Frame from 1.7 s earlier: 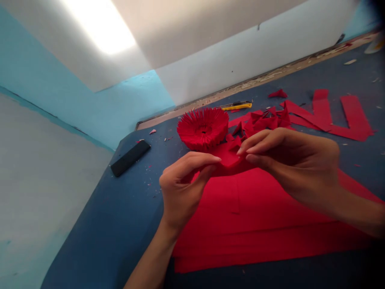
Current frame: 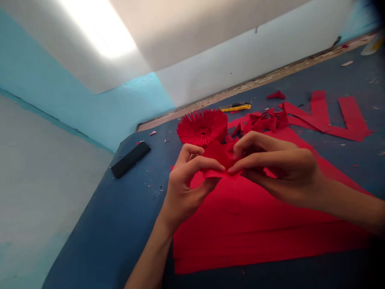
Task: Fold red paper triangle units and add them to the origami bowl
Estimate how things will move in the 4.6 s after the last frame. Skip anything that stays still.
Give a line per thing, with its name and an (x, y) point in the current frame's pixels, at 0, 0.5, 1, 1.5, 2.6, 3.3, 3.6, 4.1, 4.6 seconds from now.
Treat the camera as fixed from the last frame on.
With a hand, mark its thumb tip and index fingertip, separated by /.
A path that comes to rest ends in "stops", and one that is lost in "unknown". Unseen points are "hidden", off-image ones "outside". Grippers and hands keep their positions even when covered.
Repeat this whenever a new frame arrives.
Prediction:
small folded red paper piece: (224, 161) (229, 161) (231, 161) (231, 163) (231, 163) (230, 163) (230, 163) (230, 161) (233, 161)
left hand: (228, 173)/(226, 171) (229, 174)/(220, 162) (226, 170)/(225, 169) (221, 161)/(210, 195) (216, 162)/(209, 189) (214, 163)/(211, 190) (214, 161)/(209, 193) (216, 162)/(203, 179) (211, 162)/(214, 161)
right hand: (239, 169)/(230, 180) (239, 163)/(231, 173) (245, 160)/(236, 172) (243, 154)/(257, 181) (254, 150)/(258, 158) (249, 150)/(260, 155) (250, 149)/(258, 154) (252, 150)/(260, 154) (253, 147)/(266, 154)

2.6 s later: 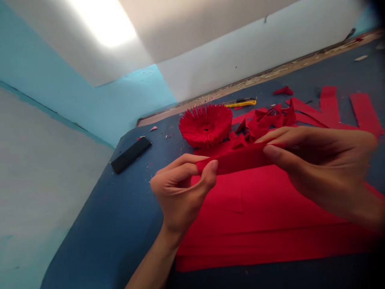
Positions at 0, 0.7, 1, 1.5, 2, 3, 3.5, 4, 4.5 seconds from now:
small folded red paper piece: (237, 160) (236, 159) (236, 159) (237, 158) (240, 157) (241, 164) (224, 145) (231, 147) (235, 150)
left hand: (222, 158)/(213, 187) (220, 159)/(216, 189) (219, 157)/(213, 191) (222, 158)/(207, 176) (216, 159)/(219, 157) (226, 174)/(227, 182) (223, 166)/(221, 177) (240, 164)/(228, 176) (234, 169)/(230, 179)
right hand: (262, 146)/(268, 155) (256, 146)/(269, 151) (258, 146)/(268, 151) (260, 146)/(270, 150) (262, 143)/(276, 151) (247, 144)/(271, 137) (230, 173)/(233, 154) (226, 176)/(239, 180) (225, 178)/(236, 178)

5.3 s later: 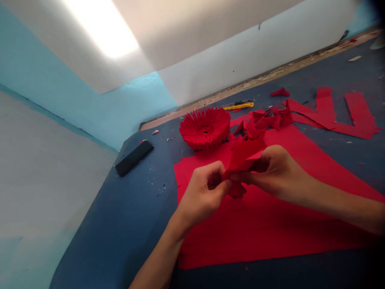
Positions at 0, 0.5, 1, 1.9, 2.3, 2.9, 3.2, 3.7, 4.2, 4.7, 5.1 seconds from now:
small folded red paper piece: (239, 163) (239, 175) (232, 175) (232, 184) (237, 191) (237, 177) (232, 161) (220, 157) (228, 167) (231, 164) (234, 162)
left hand: (248, 178)/(231, 187) (262, 195)/(240, 185) (260, 184)/(251, 196) (260, 187)/(253, 217) (271, 204)/(257, 231) (264, 199)/(260, 212) (243, 177)/(240, 191) (213, 152)/(205, 169) (223, 165)/(212, 175) (222, 170)/(214, 188) (227, 176)/(231, 175)
right hand: (226, 179)/(232, 185) (230, 174)/(239, 173) (228, 180)/(237, 175) (236, 183)/(245, 196) (231, 185)/(257, 202) (239, 160)/(267, 178) (244, 150)/(264, 169) (237, 152)/(228, 139) (249, 160)/(241, 169) (241, 161)/(238, 167) (238, 159)/(228, 159)

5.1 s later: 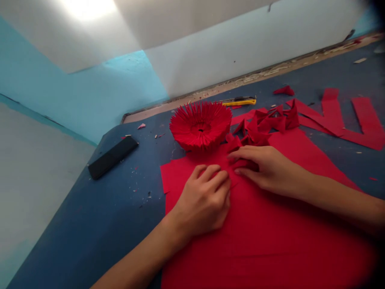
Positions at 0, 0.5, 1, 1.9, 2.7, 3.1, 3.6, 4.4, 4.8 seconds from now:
small folded red paper piece: (233, 169) (235, 169) (240, 171) (235, 174) (235, 177) (235, 177) (235, 178) (235, 177) (230, 182)
left hand: (226, 188)/(230, 185) (232, 192)/(236, 178) (230, 192)/(236, 176) (227, 188)/(234, 179) (228, 189)/(234, 176) (226, 189)/(234, 175) (228, 190)/(234, 179) (221, 182)/(229, 176) (213, 178)/(232, 176)
right hand: (238, 166)/(226, 164) (240, 162)/(231, 158) (253, 170)/(245, 176) (254, 182)/(238, 187) (255, 183)/(236, 184) (255, 183)/(238, 186) (253, 185)/(239, 190) unknown

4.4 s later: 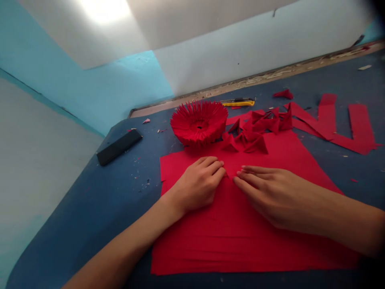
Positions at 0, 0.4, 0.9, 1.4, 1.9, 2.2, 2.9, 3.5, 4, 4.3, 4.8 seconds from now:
small folded red paper piece: (230, 175) (224, 179) (227, 185) (223, 186) (234, 179) (230, 179) (236, 182) (233, 180) (235, 180) (235, 180) (235, 176)
left hand: (215, 179)/(224, 174) (208, 174)/(227, 173) (212, 180)/(233, 179) (220, 179)/(229, 175) (227, 184)/(230, 178) (225, 181)/(225, 185) (230, 189)/(229, 191) (223, 196)/(232, 195) (224, 197)/(235, 194) stops

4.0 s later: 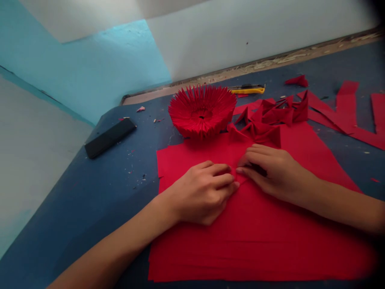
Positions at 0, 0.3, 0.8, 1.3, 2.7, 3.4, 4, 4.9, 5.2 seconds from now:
small folded red paper piece: (238, 176) (238, 175) (239, 171) (240, 168) (241, 169) (242, 168) (242, 163) (247, 163) (247, 168)
left hand: (227, 194)/(238, 190) (227, 195)/(237, 190) (229, 195)/(237, 188) (229, 195)/(239, 185) (231, 194)/(240, 186) (228, 195)/(241, 185) (238, 182)/(232, 176) (246, 176)/(244, 160) (242, 177)/(249, 168)
right hand: (240, 166)/(243, 173) (241, 165)/(242, 172) (243, 161)/(243, 158) (245, 162)/(246, 159) (246, 161)/(256, 170) (250, 165)/(254, 166) (248, 150)/(249, 156) (259, 172)/(271, 162) (265, 180)/(291, 175)

